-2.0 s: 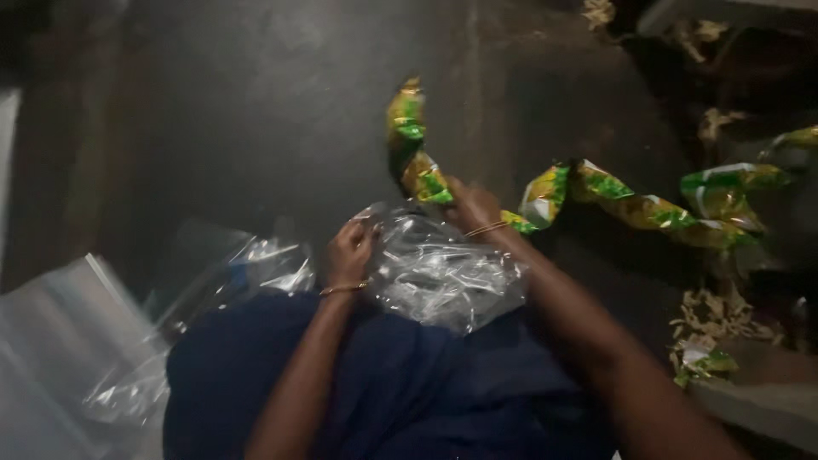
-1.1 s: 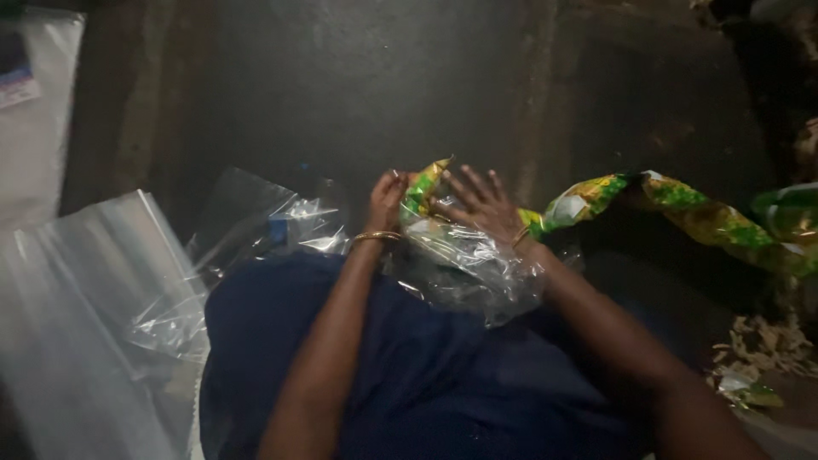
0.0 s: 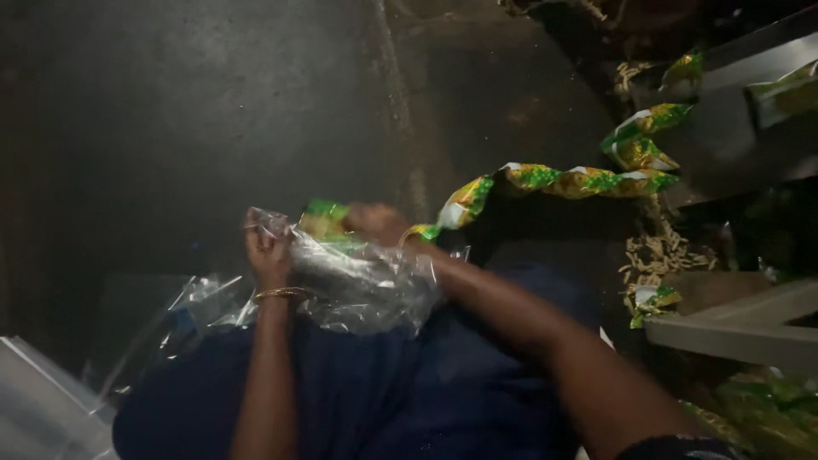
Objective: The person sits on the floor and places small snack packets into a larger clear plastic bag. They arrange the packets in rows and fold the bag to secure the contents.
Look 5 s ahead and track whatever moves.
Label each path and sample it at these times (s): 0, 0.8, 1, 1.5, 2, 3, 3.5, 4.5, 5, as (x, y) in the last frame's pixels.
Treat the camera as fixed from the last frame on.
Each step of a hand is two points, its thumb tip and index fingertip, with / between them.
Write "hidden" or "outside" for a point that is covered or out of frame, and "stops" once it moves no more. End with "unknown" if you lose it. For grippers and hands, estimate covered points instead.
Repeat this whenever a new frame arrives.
large clear plastic bag: (358, 281) (380, 205) (423, 244) (437, 216) (312, 244) (379, 212) (340, 210) (336, 180) (324, 173)
strip of green-yellow snack packets: (479, 198) (507, 239) (510, 241) (505, 221) (493, 213) (501, 190) (434, 198) (396, 180) (365, 205)
left hand: (291, 229)/(259, 213) (475, 291)/(513, 234) (500, 392)/(549, 359) (354, 221)/(314, 208) (182, 270)/(180, 250) (334, 200)/(316, 180) (293, 188)/(285, 170) (280, 187)/(292, 191) (280, 189)/(287, 176)
right hand: (351, 236)/(345, 213) (336, 213)/(314, 178) (328, 135)/(317, 126) (342, 153)/(351, 137) (315, 146)/(331, 105) (435, 199)/(412, 169) (339, 192)/(291, 164) (353, 194)/(337, 169) (369, 206)/(347, 187)

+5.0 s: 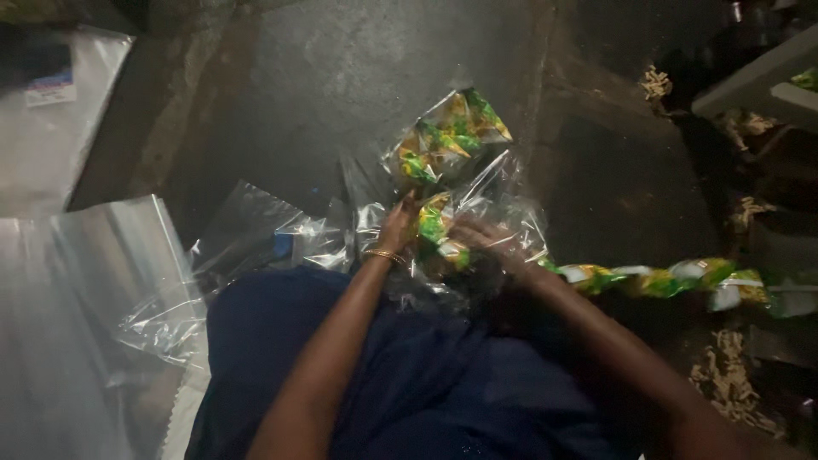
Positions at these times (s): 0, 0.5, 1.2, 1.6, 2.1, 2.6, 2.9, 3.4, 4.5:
large clear plastic bag: (447, 204) (445, 197) (447, 187) (473, 178) (470, 191) (451, 184) (457, 173) (447, 177) (456, 181)
strip of green-yellow snack packets: (473, 249) (420, 216) (408, 188) (413, 181) (419, 179) (405, 166) (413, 155) (414, 143) (423, 138)
left hand: (407, 202)/(412, 192) (407, 237)/(364, 203) (408, 249)/(416, 233) (397, 206)/(398, 201) (394, 209)/(394, 207) (377, 216)/(367, 201) (373, 232)/(363, 210) (373, 250)/(379, 235) (395, 252)/(390, 213)
right hand: (477, 251)/(464, 226) (420, 238)/(422, 194) (392, 207)/(409, 177) (458, 227)/(459, 194) (475, 273)/(464, 246) (429, 241)/(409, 207) (418, 229)/(413, 193) (406, 206)/(421, 176) (408, 208)/(414, 179)

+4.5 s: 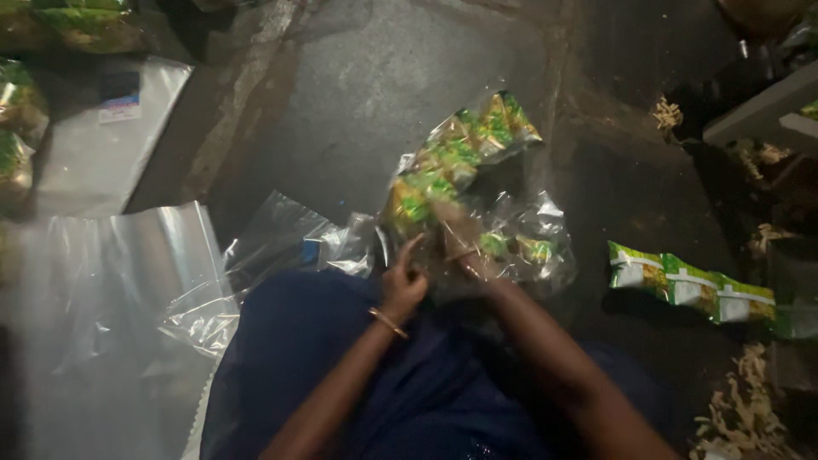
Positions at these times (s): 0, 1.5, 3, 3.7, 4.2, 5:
large clear plastic bag: (476, 204) (475, 214) (474, 205) (476, 206) (496, 255) (503, 254)
strip of green-yellow snack packets: (445, 166) (437, 179) (448, 165) (457, 150) (486, 196) (478, 183)
left hand: (417, 271)/(413, 233) (411, 248)/(399, 228) (380, 226)/(387, 216) (368, 254)/(367, 239) (457, 337)/(468, 315) (478, 382)/(485, 363)
right hand: (430, 230)/(436, 203) (458, 254)/(462, 226) (425, 260)/(407, 229) (398, 227)/(421, 201) (442, 274)/(430, 255) (403, 251)/(412, 225)

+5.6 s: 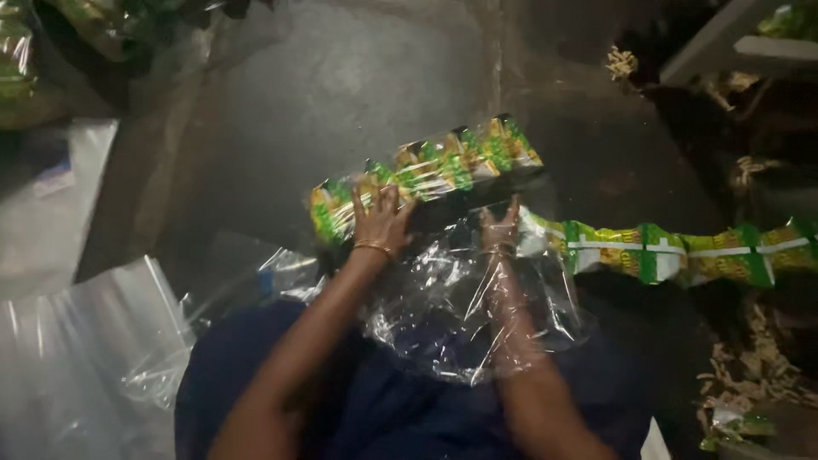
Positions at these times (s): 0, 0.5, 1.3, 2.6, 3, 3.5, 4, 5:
large clear plastic bag: (447, 249) (444, 256) (435, 220) (425, 185) (425, 185) (414, 171) (416, 161) (404, 196)
strip of green-yellow snack packets: (424, 172) (421, 181) (414, 152) (393, 124) (393, 124) (391, 116) (396, 125) (396, 136)
strip of green-yellow snack packets: (677, 253) (677, 253) (677, 253) (616, 319) (613, 318) (649, 314) (636, 332) (657, 344)
left hand: (425, 243)/(421, 195) (537, 289)/(542, 283) (388, 224)/(366, 185) (433, 280)/(422, 252) (444, 300)/(438, 272) (463, 276)/(466, 260) (451, 197)/(450, 165) (431, 307)/(431, 297)
right hand: (481, 212)/(518, 195) (471, 202)/(524, 182) (450, 213)/(468, 192) (499, 318)/(483, 282) (479, 336)/(453, 298) (538, 260)/(586, 224) (495, 319)/(523, 280) (513, 275)/(552, 228)

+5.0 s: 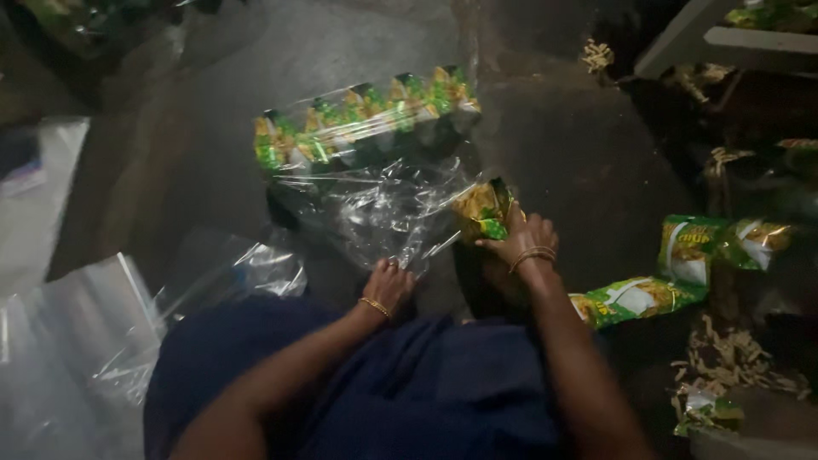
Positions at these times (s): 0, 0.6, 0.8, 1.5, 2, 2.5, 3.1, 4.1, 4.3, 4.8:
large clear plastic bag: (373, 172) (369, 191) (366, 180) (396, 194) (399, 181) (398, 182) (401, 192) (417, 164) (424, 170) (428, 167)
strip of green-yellow snack packets: (367, 118) (366, 129) (358, 124) (384, 145) (386, 148) (386, 152) (386, 152) (400, 143) (404, 148) (404, 148)
strip of green-yellow snack packets: (601, 304) (579, 307) (559, 296) (566, 278) (580, 285) (556, 281) (572, 283) (570, 283) (562, 292) (551, 283)
left hand: (402, 283)/(403, 273) (387, 229)/(395, 216) (364, 198)/(364, 193) (389, 274)/(387, 252) (433, 248)/(467, 224) (456, 240)/(454, 217) (461, 220)/(456, 217) (433, 241)/(446, 216) (436, 239)/(451, 217) (446, 232)/(447, 216)
right hand: (475, 246)/(511, 203) (456, 264)/(472, 212) (430, 282)/(435, 225) (451, 201)/(488, 163) (466, 193)/(508, 160) (479, 228)/(493, 185) (508, 281)/(488, 247) (462, 202)/(476, 195) (473, 230)/(488, 213) (543, 302)/(526, 262)

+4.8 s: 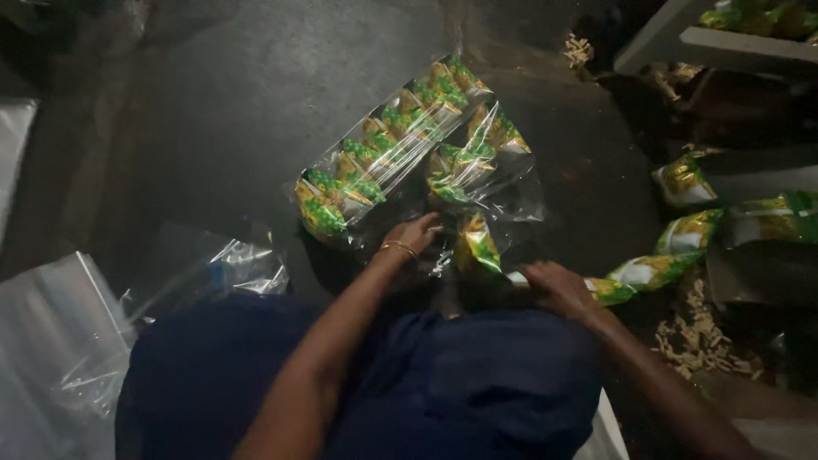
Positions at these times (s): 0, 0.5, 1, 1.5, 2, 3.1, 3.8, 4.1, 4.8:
large clear plastic bag: (419, 166) (420, 165) (426, 154) (434, 164) (433, 160) (421, 144) stops
strip of green-yellow snack packets: (390, 143) (390, 139) (393, 136) (395, 150) (392, 144) (385, 116) (390, 112) (390, 112) (394, 105)
strip of green-yellow snack packets: (537, 279) (511, 243) (487, 235) (483, 236) (465, 255) (431, 178) (429, 168) (433, 168) (426, 161)
left hand: (434, 230)/(433, 213) (402, 259)/(390, 241) (416, 243)/(406, 229) (417, 252)/(416, 231) (410, 232)/(411, 231) (394, 245)/(385, 231) (389, 235)/(381, 226) (389, 233)/(379, 223) (351, 225)/(347, 225)
right hand: (533, 299)/(517, 261) (451, 247)/(443, 206) (425, 211)/(438, 181) (449, 231)/(452, 198) (516, 280)/(493, 256) (409, 228)/(412, 198) (458, 269)/(450, 218) (506, 261)/(486, 239) (405, 264)/(390, 222)

